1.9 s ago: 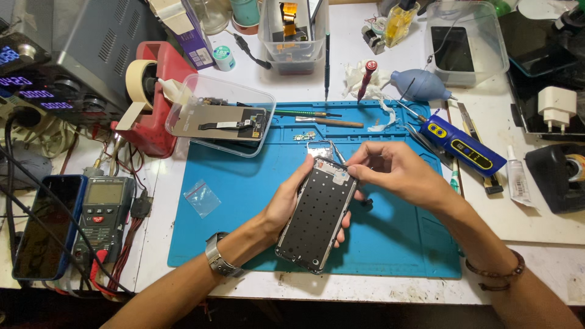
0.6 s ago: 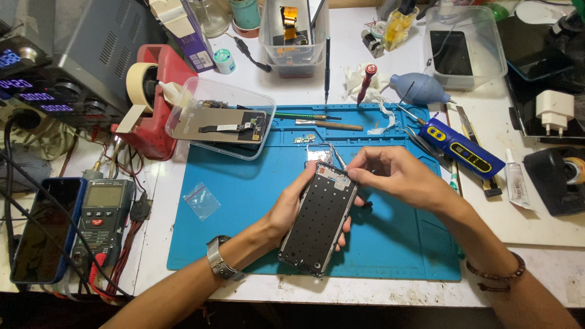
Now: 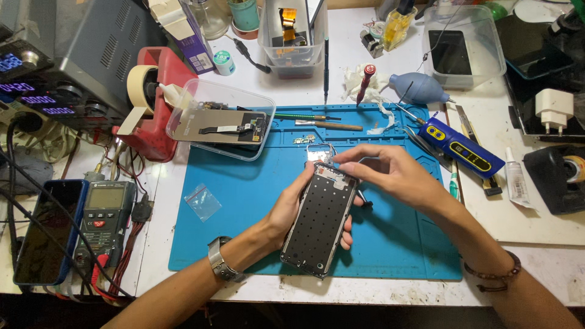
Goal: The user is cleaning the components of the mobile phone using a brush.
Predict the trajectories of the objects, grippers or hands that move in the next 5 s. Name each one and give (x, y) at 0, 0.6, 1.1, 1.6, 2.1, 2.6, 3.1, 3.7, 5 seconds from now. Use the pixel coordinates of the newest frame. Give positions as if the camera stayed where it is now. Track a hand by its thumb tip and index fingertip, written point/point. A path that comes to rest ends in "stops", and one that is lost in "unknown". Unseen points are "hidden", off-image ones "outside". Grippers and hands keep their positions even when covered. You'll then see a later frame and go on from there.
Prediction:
right hand: (346, 173)/(333, 163) (337, 181)/(338, 183) (331, 178)/(340, 187) (332, 178)/(340, 188) (344, 185)/(336, 182) (332, 178)/(338, 188) (335, 185)/(339, 190) (330, 175)/(342, 188) (337, 182)/(340, 186)

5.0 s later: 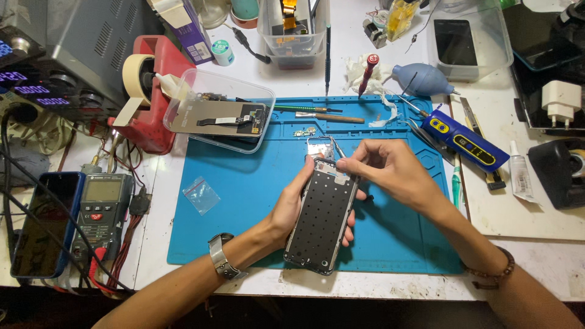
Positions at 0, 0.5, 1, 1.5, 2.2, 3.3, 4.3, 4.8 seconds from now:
black phone mid-frame: (321, 217) (320, 216) (301, 184) (289, 179) (311, 247) (304, 211) (310, 209) (312, 210)
curved metal tweezers: (429, 139) (429, 139) (429, 139) (429, 139) (429, 139) (366, 168) (354, 178) (355, 178)
left hand: (308, 164)/(359, 205) (315, 164)/(360, 210) (281, 147)/(334, 154) (256, 142)/(307, 135) (343, 207)/(374, 250) (287, 157)/(337, 162) (283, 161)/(327, 160) (283, 161)/(326, 157)
right hand: (339, 175)/(342, 179) (355, 175)/(352, 177) (390, 124)/(396, 129) (390, 124)/(381, 114) (487, 75)/(488, 106) (353, 170)/(348, 170) (337, 182)/(339, 182) (338, 183)/(339, 185)

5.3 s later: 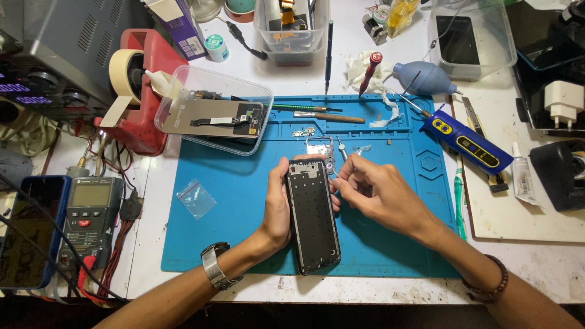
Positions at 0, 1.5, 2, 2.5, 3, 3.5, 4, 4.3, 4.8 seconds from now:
curved metal tweezers: (357, 183) (359, 176) (364, 174) (367, 173) (363, 176) (365, 175) (362, 177) (361, 177) (365, 172)
left hand: (283, 166)/(328, 162) (289, 161)/(336, 168) (290, 163)/(339, 173) (292, 163)/(342, 178) (294, 163)/(343, 178) (291, 163)/(342, 173) (294, 169)/(339, 177) (294, 167)/(342, 177) (299, 166)/(343, 179)
right hand: (340, 189)/(341, 191) (342, 181)/(345, 185) (346, 178)/(348, 181) (350, 176)/(350, 179) (342, 180)/(347, 183) (348, 180)/(351, 183) (347, 180)/(351, 181) (344, 182)/(348, 183) (343, 178)/(350, 175)

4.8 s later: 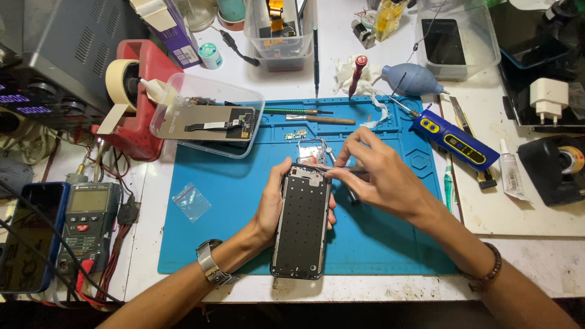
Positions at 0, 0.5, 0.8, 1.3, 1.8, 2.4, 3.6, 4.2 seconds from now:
curved metal tweezers: (351, 170) (350, 172) (349, 173) (345, 176) (341, 177) (344, 176) (352, 175) (351, 177)

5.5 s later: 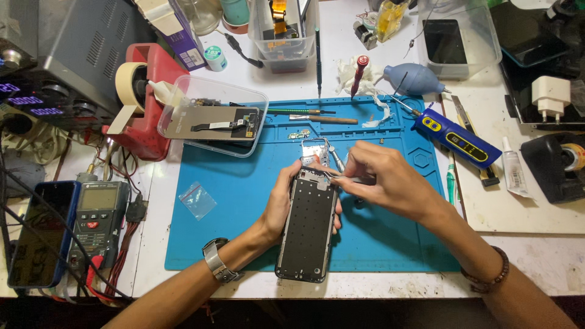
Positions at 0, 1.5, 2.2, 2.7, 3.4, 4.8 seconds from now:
black phone mid-frame: (306, 225) (304, 226) (306, 227) (306, 228) (307, 230) (304, 212)
curved metal tweezers: (356, 180) hidden (399, 168) (399, 168) (399, 168) (385, 159)
left hand: (299, 170)/(342, 183) (297, 170)/(339, 182) (301, 172)/(344, 186) (303, 171)/(342, 196) (306, 171)/(347, 200) (283, 160)/(337, 165)
right hand: (341, 187)/(351, 186) (336, 174)/(339, 172) (329, 185)/(327, 179) (332, 175)/(340, 176) (322, 179)/(324, 177) (374, 164)/(377, 149)

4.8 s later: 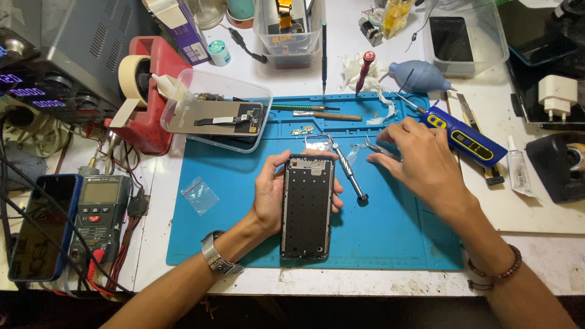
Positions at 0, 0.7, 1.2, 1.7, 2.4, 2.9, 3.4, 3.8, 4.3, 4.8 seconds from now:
black phone mid-frame: (307, 207) (305, 207) (305, 209) (305, 210) (308, 210) (311, 213) (342, 218) (350, 230) (338, 211) (338, 211)
curved metal tweezers: (389, 154) (358, 166) (353, 167) (355, 166) (368, 165) (358, 170) (426, 172) (429, 198) (419, 154) (411, 158)
left hand: (287, 155)/(341, 160) (282, 155)/(329, 158) (285, 156)/(331, 163) (285, 155)/(331, 163) (288, 155)/(331, 162) (297, 163)/(336, 170) (333, 160)/(374, 176) (351, 168)/(396, 192) (333, 151)/(379, 170) (330, 151)/(376, 169)
right hand: (378, 161)/(381, 145) (342, 168)/(337, 163) (335, 170)/(334, 167) (335, 169)/(335, 168) (344, 168)/(346, 167) (331, 173)/(335, 170) (381, 174)/(387, 169) (393, 198)/(397, 199) (386, 167)/(393, 164) (384, 168)/(390, 168)

